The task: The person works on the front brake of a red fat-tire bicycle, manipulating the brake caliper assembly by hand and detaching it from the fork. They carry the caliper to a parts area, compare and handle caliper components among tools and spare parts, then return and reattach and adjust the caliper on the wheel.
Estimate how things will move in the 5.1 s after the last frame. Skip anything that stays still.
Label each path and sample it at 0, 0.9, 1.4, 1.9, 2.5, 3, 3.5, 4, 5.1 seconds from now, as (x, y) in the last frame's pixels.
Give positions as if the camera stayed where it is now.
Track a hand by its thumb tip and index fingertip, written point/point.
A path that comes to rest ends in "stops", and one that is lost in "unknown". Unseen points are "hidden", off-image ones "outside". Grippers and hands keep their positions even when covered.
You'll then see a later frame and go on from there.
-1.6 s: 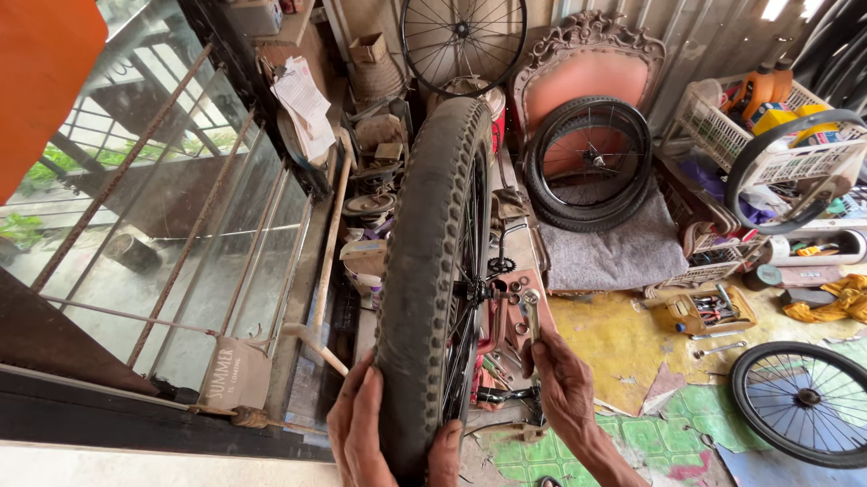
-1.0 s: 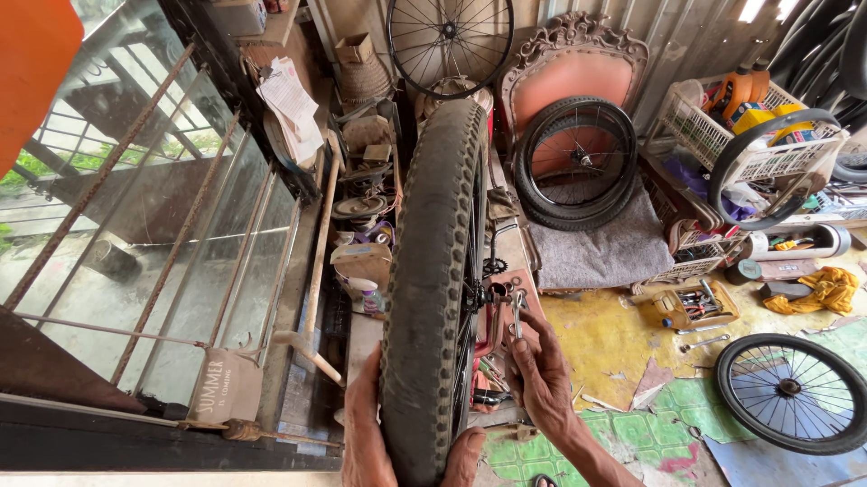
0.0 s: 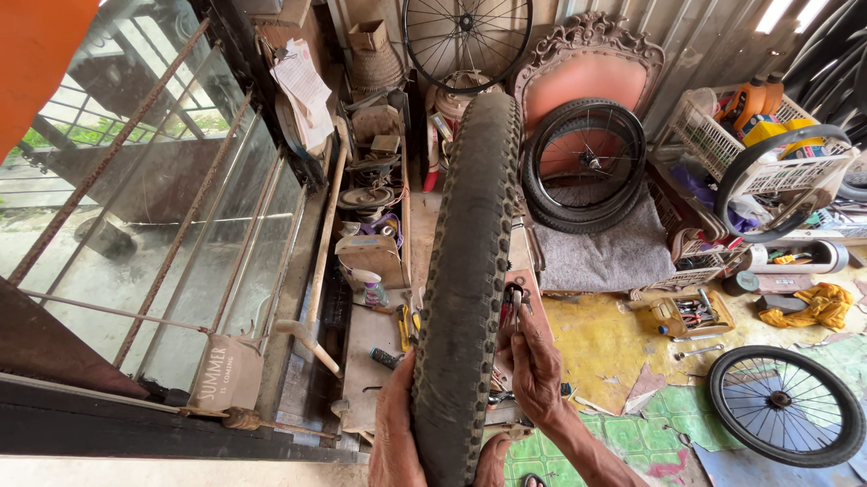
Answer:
fat-tire bicycle wheel: (466, 288) (476, 294) (479, 295) (484, 295) (479, 295) (478, 298) (473, 296) (478, 293) (484, 290)
small silver wrench: (516, 311) (531, 316) (527, 302) (529, 298) (520, 317) (525, 297) (520, 297) (522, 302) (530, 291)
left hand: (497, 430)/(401, 354) (511, 436)/(410, 361) (509, 435)/(410, 361) (507, 435)/(414, 365) (506, 441)/(412, 375) (492, 458)/(411, 396) (518, 452)/(412, 350) (509, 446)/(416, 369) (435, 398)/(442, 362)
right hand: (517, 340)/(522, 309) (537, 345)/(535, 306) (524, 336)/(530, 298) (528, 331)/(530, 298) (529, 342)/(528, 304) (525, 336)/(531, 301) (516, 320)/(521, 291) (520, 336)/(523, 299) (525, 334)/(533, 302)

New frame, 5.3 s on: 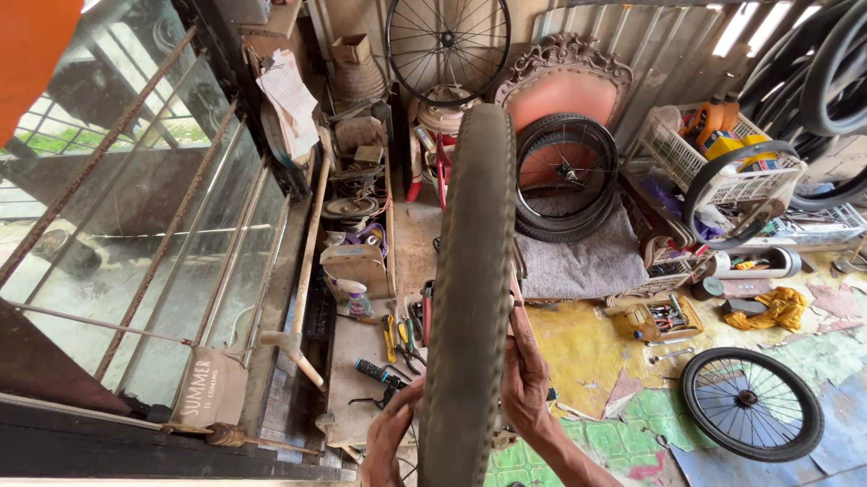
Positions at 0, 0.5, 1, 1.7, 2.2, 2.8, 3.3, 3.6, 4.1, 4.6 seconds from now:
fat-tire bicycle wheel: (469, 298) (469, 299) (463, 295) (440, 300) (401, 308) (424, 293) (436, 296) (438, 301) (426, 306) (426, 298)
small silver wrench: (512, 303) (507, 310) (504, 316) (554, 378) (588, 419) (614, 460) (598, 450) (598, 424) (579, 392) (532, 378)
left hand: (395, 422)/(413, 381) (496, 468)/(448, 396) (466, 468)/(412, 396) (458, 450)/(397, 407) (453, 470)/(390, 444) (412, 466)/(389, 442) (455, 443)/(435, 426) (453, 438)/(434, 430) (449, 436)/(433, 425) (493, 429)/(462, 418)
right hand: (510, 344)/(515, 312) (506, 344)/(511, 312) (507, 345)/(507, 318) (557, 386)/(552, 363) (589, 407)/(584, 394) (614, 451)/(610, 440) (590, 452)/(594, 440) (588, 425)/(585, 407) (589, 391)/(578, 382) (535, 379)/(518, 371)

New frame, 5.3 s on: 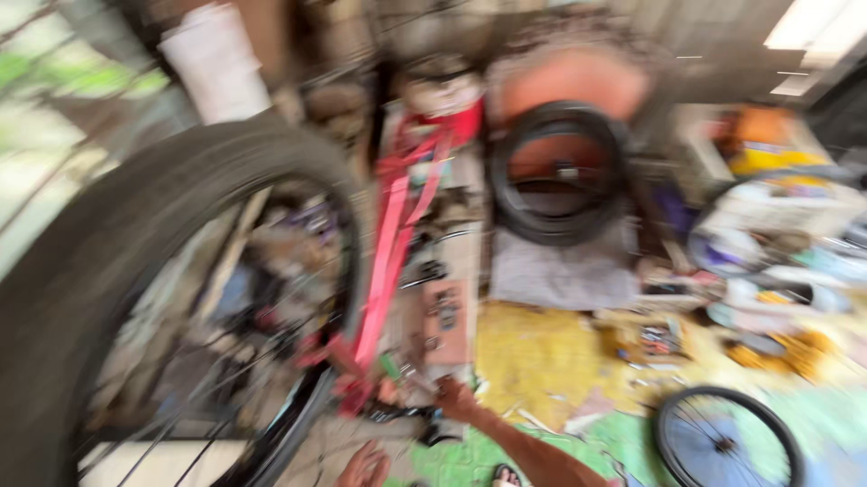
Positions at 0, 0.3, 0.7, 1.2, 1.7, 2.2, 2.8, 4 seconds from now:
left hand: (403, 423)/(386, 396) (449, 404)/(431, 374) (448, 440)/(436, 410) (424, 450)/(409, 421) (390, 424)/(339, 387) (383, 393)/(334, 358) (383, 387)/(372, 354) (523, 371)/(502, 336)
right hand: (409, 381)/(406, 358) (446, 390)/(453, 394) (507, 418)/(513, 417) (474, 414)/(474, 414) (492, 413)/(492, 413) (512, 415)/(510, 416) (511, 409)/(511, 414) (617, 419)/(611, 425)

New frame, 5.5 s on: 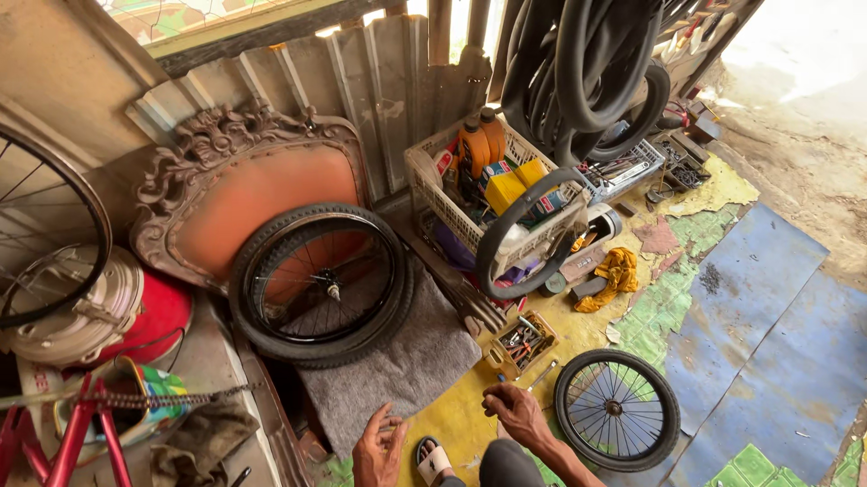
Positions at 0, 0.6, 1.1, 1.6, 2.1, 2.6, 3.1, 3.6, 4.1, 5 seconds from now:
black horseshoe-shaped brake caliper: hidden (475, 204) (475, 204) (470, 194) (480, 186) (471, 229) (425, 290) (403, 317) (405, 352) (432, 328)
left hand: (407, 411)/(389, 391) (386, 374)/(361, 366) (402, 360)/(375, 360) (402, 359)/(377, 362) (407, 343)/(384, 338) (426, 287)/(392, 276) (454, 325)/(356, 257) (417, 343)/(344, 294) (412, 375)/(358, 326) (430, 318)/(389, 303)
right hand: (479, 387)/(477, 387) (496, 206)/(493, 211) (454, 205)/(455, 195) (457, 186)/(452, 183) (486, 161)/(477, 159) (476, 193)/(463, 196) (435, 251)/(421, 264) (414, 281)/(400, 292) (414, 305)/(401, 320) (503, 197)/(513, 185)

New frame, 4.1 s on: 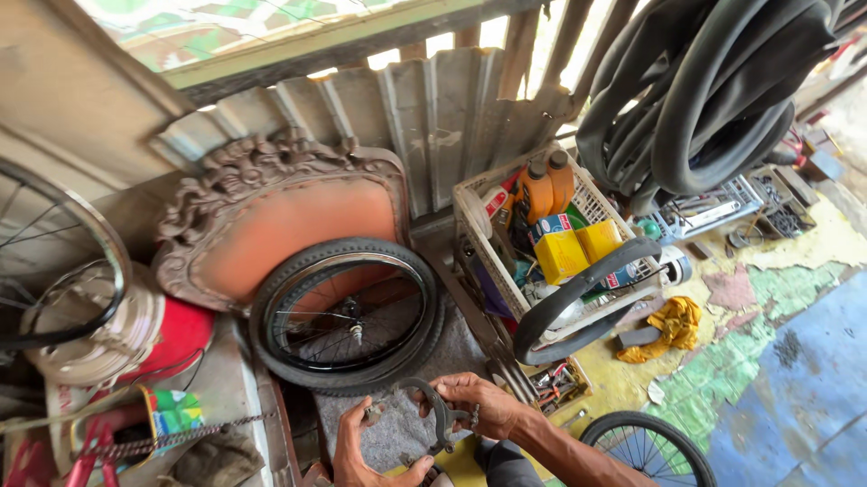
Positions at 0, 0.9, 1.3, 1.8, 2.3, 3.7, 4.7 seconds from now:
black horseshoe-shaped brake caliper: (420, 414) (453, 386) (465, 373) (476, 367) (471, 411) outside outside
left hand: (422, 458)/(372, 390) (451, 394)/(410, 358) (472, 382)/(430, 342) (491, 396)/(447, 323) (495, 445)/(456, 368) outside outside
right hand: (435, 385)/(418, 397) (557, 253)/(571, 237) (529, 333)/(517, 338) (519, 366)/(507, 367) (518, 424)/(506, 418) outside outside

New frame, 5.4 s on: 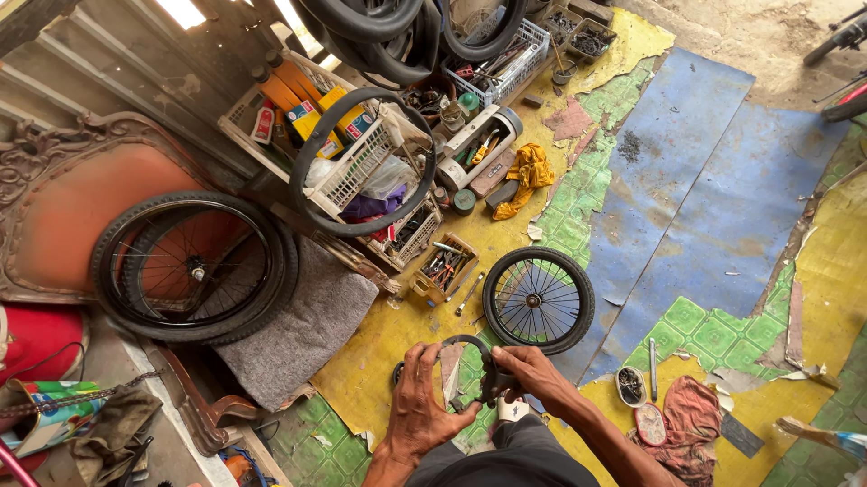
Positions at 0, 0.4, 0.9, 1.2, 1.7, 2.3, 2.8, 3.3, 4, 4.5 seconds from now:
black horseshoe-shaped brake caliper: (470, 371) (455, 360) (458, 361) (465, 362) (464, 386) outside outside outside outside outside
left hand: (475, 406)/(438, 342) (467, 396)/(413, 340) (469, 399)/(419, 342) (474, 400)/(424, 338) (493, 444)/(406, 370) outside outside outside outside outside
right hand: (494, 347)/(488, 372) (479, 371)/(480, 361) (476, 364)/(488, 368) (484, 353)/(491, 369) (498, 364)/(503, 381) (464, 457)/(449, 465) outside outside outside outside

